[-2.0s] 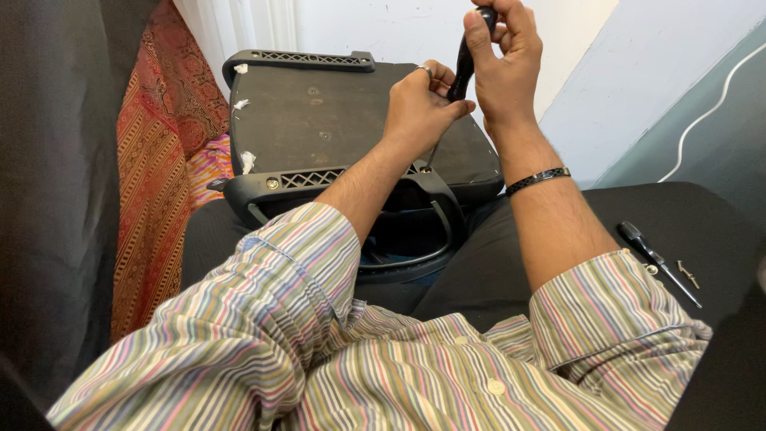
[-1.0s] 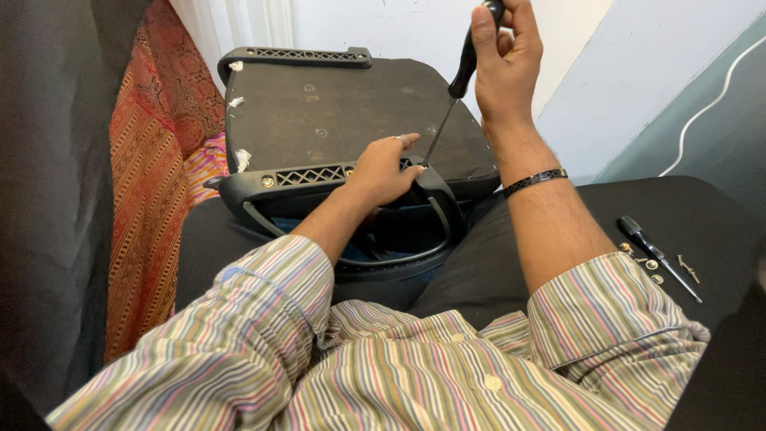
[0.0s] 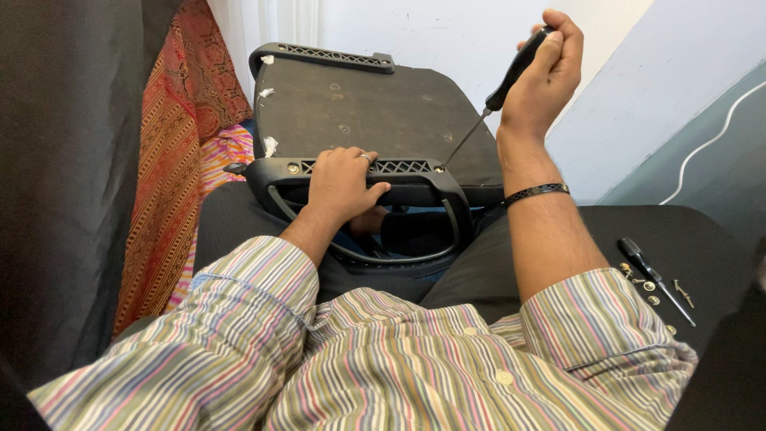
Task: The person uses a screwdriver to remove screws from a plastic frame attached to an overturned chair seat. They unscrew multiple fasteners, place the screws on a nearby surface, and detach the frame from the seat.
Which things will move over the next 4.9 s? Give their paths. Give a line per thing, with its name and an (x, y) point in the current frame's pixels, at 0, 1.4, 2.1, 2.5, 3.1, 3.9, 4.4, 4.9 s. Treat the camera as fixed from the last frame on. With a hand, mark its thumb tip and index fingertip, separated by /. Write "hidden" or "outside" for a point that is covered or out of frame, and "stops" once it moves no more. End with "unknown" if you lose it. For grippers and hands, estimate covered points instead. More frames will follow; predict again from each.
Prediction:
large black-handled screwdriver: (496, 101) (491, 100) (485, 98) (474, 97) stops
left hand: (388, 188)/(373, 156) (384, 191)/(372, 154) (402, 157)/(389, 141) (476, 111)/(471, 95) (484, 101)/(478, 81) (484, 109)/(466, 98) (482, 107)/(467, 89) (483, 104)/(475, 88)
right hand: (559, 31)/(541, 11) (543, 32)/(548, 14) (513, 45)/(524, 24) (493, 42)/(494, 16) (501, 44)/(500, 19) (494, 37)/(505, 7) (487, 40)/(503, 9) (502, 42)/(501, 11)

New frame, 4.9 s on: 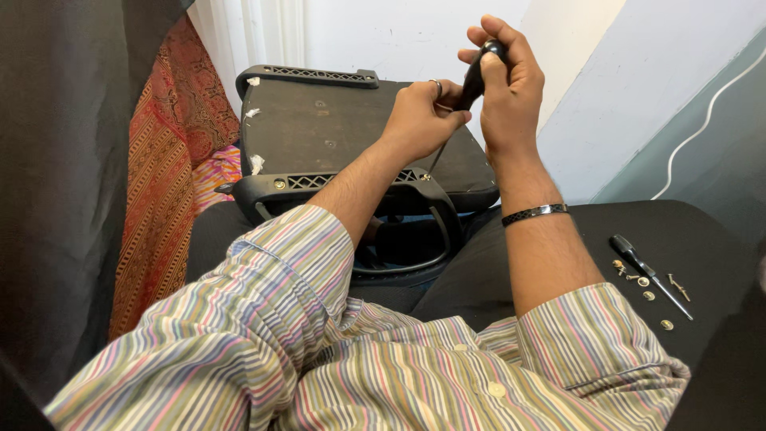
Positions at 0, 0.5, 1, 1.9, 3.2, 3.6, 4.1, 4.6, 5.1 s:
large black-handled screwdriver: (462, 105) (459, 106) (355, 137) (352, 142) (360, 150) (360, 151) (361, 152) (358, 150) (356, 160)
left hand: (470, 114)/(461, 99) (469, 115)/(462, 97) (367, 129)/(358, 147) (366, 138)/(360, 155) (371, 152)/(363, 158) (372, 154)/(363, 158) (371, 155)/(363, 159) (367, 154)/(358, 157) (364, 163)/(358, 163)
right hand: (486, 53)/(482, 23) (503, 60)/(492, 27) (427, 173)/(440, 179) (433, 179)/(425, 172) (424, 175)/(434, 166) (426, 177)/(429, 166) (427, 178)/(433, 170) (428, 180)/(428, 168) (424, 184)/(429, 173)

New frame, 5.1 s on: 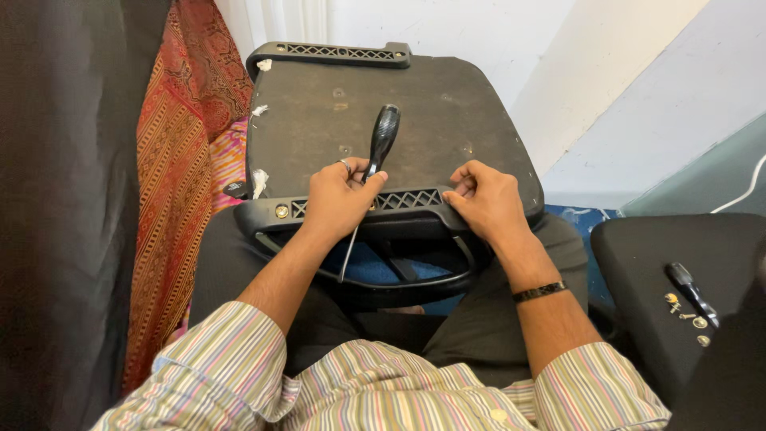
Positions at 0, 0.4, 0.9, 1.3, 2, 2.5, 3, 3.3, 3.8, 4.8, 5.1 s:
large black-handled screwdriver: (372, 170) (392, 175) (410, 167) (550, 157) (491, 117) (311, 91) (262, 106) (252, 102) (243, 105) (250, 107) (252, 122)
small metal screw: (465, 189) (470, 187) (477, 183) (616, 188) hidden hidden hidden hidden hidden hidden hidden
small metal screw: (281, 211) (281, 211) (281, 211) (281, 211) (281, 211) (281, 211) (281, 211) (281, 211) (281, 211) (265, 213) (263, 213)
left hand: (382, 176)/(375, 172) (401, 176)/(389, 180) (420, 167)/(411, 179) (558, 163)/(546, 169) (494, 123)/(501, 121) (302, 78)/(332, 75) (253, 110)/(291, 108) (259, 187)/(274, 172) (257, 185)/(269, 177) (260, 186)/(274, 182) (264, 191)/(275, 184)
right hand: (449, 195)/(456, 182) (450, 203)/(460, 188) (483, 185)/(483, 172) (619, 193)/(634, 190) (685, 313)/(693, 305) (509, 132)/(513, 129) (240, 53)/outside (220, 37)/outside (203, 46)/outside (207, 44)/outside (221, 9)/(217, 16)

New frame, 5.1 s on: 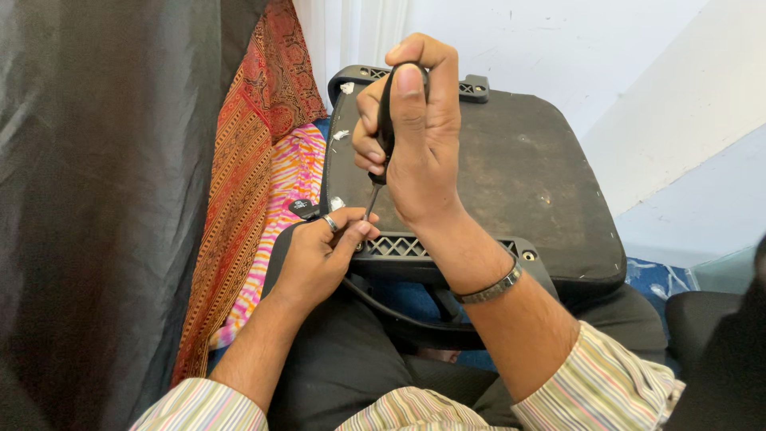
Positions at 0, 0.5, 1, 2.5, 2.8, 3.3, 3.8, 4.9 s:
large black-handled screwdriver: (381, 165) (390, 170) (392, 171) (370, 162) (375, 153) (367, 160) (378, 160) (393, 155)
left hand: (364, 225)/(372, 218) (371, 234)/(372, 222) (373, 234)/(373, 220) (370, 247)/(365, 230) (367, 247)/(366, 228) (367, 247)/(367, 229) (370, 250)/(369, 231) (361, 247)/(371, 231)
right hand: (411, 76)/(393, 77) (431, 69)/(392, 96) (429, 76)/(414, 74) (391, 63)/(381, 56) (417, 58)/(380, 46) (384, 68)/(362, 72) (398, 66)/(380, 63) (410, 61)/(408, 55)

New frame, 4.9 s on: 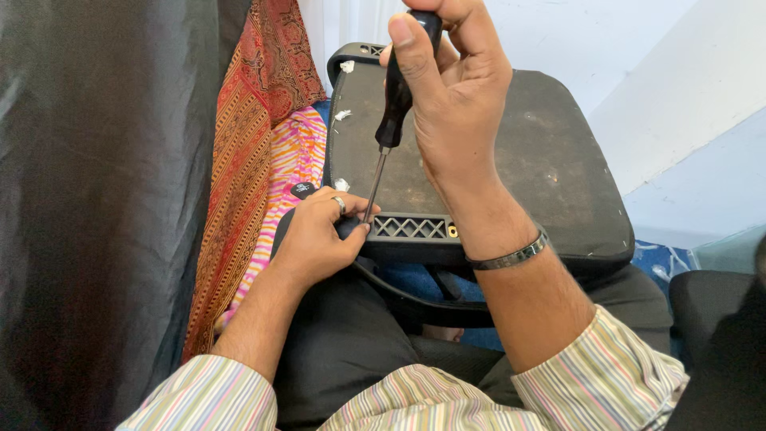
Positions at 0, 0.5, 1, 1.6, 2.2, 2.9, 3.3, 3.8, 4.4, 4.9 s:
right hand: (407, 23)/(405, 18) (430, 27)/(401, 26) (388, 47)/(409, 16) (399, 49)/(419, 13) (413, 44)/(418, 16) (404, 40)/(404, 7) (402, 45)/outside (400, 55)/(410, 12) (424, 48)/(424, 7) (423, 46)/(432, 0)

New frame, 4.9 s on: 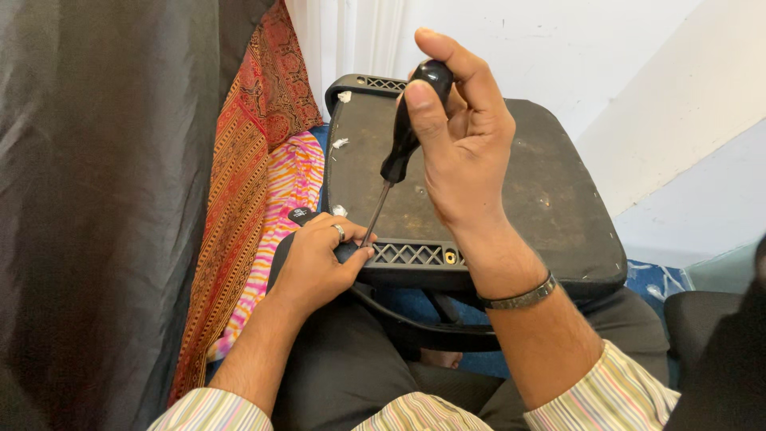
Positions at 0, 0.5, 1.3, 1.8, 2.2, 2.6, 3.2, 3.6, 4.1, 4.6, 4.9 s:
right hand: (415, 86)/(424, 45) (426, 77)/(420, 49) (432, 84)/(430, 51) (446, 87)/(439, 52) (437, 85)/(435, 57) (446, 90)/(446, 65) (444, 91)/(447, 58) (420, 85)/(437, 54) (420, 94)/(426, 57) (430, 100)/(443, 55) (437, 101)/(448, 54)

